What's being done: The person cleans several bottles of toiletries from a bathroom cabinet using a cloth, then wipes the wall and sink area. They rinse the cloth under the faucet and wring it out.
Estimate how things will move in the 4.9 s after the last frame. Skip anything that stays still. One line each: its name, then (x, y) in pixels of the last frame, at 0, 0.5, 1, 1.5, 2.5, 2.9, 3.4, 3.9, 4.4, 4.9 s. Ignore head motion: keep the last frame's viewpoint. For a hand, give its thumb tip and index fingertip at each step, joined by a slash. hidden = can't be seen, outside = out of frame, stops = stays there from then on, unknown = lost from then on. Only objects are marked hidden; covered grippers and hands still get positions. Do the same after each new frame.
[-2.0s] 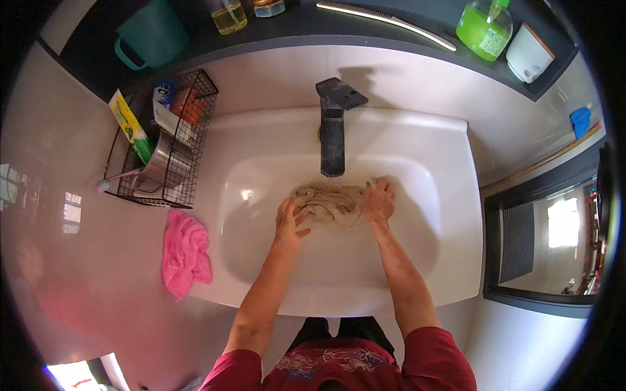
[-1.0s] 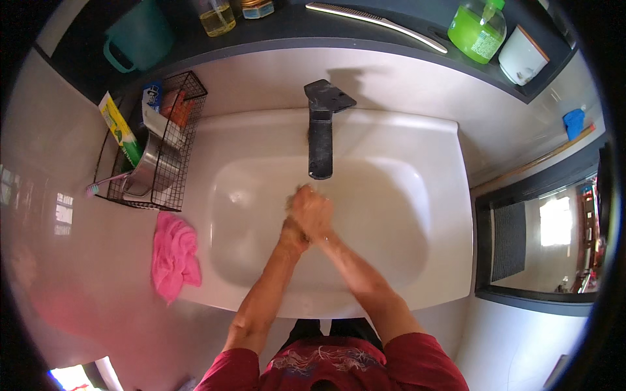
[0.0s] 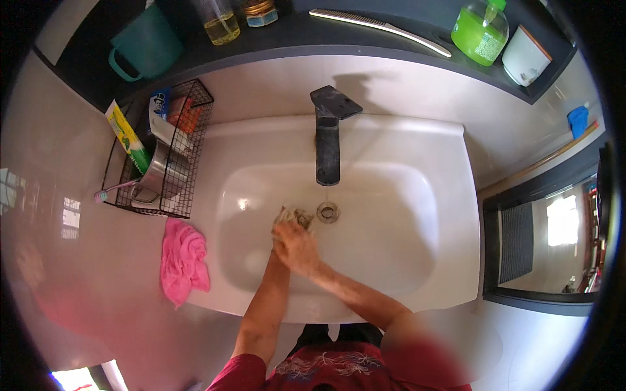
beige cloth: (295, 219) (311, 219) (328, 218) (300, 219) (322, 208) (303, 220) (306, 218) (311, 225) (313, 235) (318, 239)
left hand: (282, 213)/(300, 207) (298, 216)/(311, 209) (301, 207)/(313, 213) (305, 213)/(317, 210) (303, 206)/(313, 206) (300, 212)/(312, 213) (306, 221)/(314, 212) (291, 210)/(304, 210) (306, 214)/(316, 211) (306, 227)/(312, 215)
right hand: (281, 233)/(283, 224) (300, 219)/(305, 219) (350, 205)/(357, 195) (299, 223)/(304, 215) (333, 215)/(337, 200) (292, 222)/(302, 216) (304, 220)/(310, 217) (312, 217)/(313, 206) (304, 207)/(309, 209) (311, 206)/(317, 208)

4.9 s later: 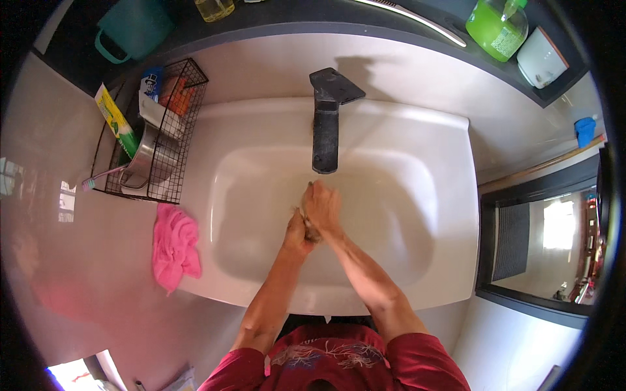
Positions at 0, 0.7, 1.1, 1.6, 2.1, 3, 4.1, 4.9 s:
beige cloth: (311, 227) (315, 214) (295, 209) (297, 215) (313, 208) (317, 227) (298, 217) (302, 220)
left hand: (299, 214)/(305, 202) (297, 202)/(304, 205) (299, 209)/(309, 206) (300, 213)/(296, 210) (275, 210)/(274, 209) (303, 199)/(313, 197) (294, 198)/(308, 199) (294, 201)/(315, 207)
right hand: (304, 193)/(310, 195) (325, 202)/(326, 199) (296, 204)/(300, 200) (316, 205)/(323, 202) (358, 194)/(363, 178) (308, 203)/(312, 204) (273, 239)/(277, 237) (305, 215)/(307, 205)

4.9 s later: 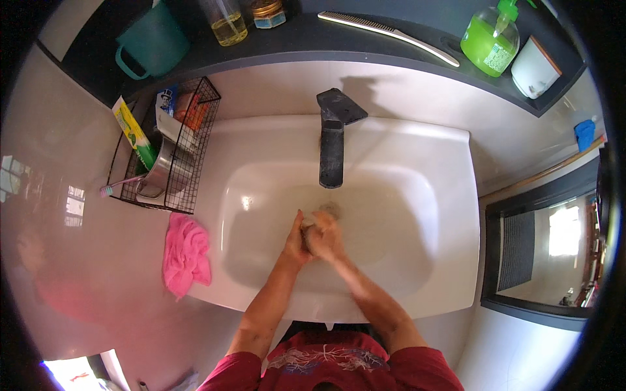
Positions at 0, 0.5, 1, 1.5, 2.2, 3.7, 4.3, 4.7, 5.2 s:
beige cloth: (308, 233) (322, 235) (322, 234) (318, 225) (321, 236) (327, 236) (334, 239) stops
left hand: (300, 214)/(321, 220) (302, 219)/(318, 218) (308, 222)/(316, 218) (303, 217)/(309, 220) (310, 216)/(323, 212) (307, 214)/(328, 212) (353, 254)/(349, 233) (347, 243)/(339, 230) (329, 236)/(328, 223)
right hand: (311, 228)/(314, 218) (356, 185)/(366, 158) (340, 216)/(346, 207) (324, 226)/(329, 209) (311, 207)/(318, 212) (333, 206)/(333, 201) (328, 215)/(321, 201) (324, 208)/(321, 207) (341, 205)/(340, 204)

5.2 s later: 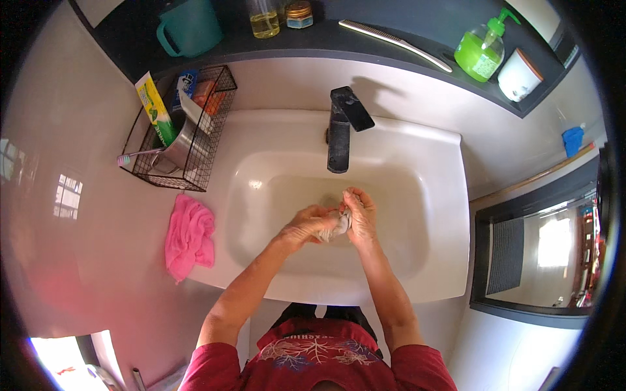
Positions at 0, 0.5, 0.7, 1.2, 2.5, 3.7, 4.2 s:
beige cloth: (335, 225) (336, 243) (340, 230) hidden (329, 235) (422, 269) (443, 255)
left hand: (333, 222)/(331, 211) (351, 260)/(356, 247) (362, 257)/(351, 249) (340, 221)/(328, 220) (336, 230)/(331, 208) (396, 284)/(391, 274) (339, 275)/(336, 275)
right hand: (345, 193)/(344, 192) (342, 204)/(326, 198) (342, 193)/(325, 195) (320, 174)/(315, 179) (333, 242)/(346, 225) (452, 271)/(457, 257) (439, 263)/(443, 255)

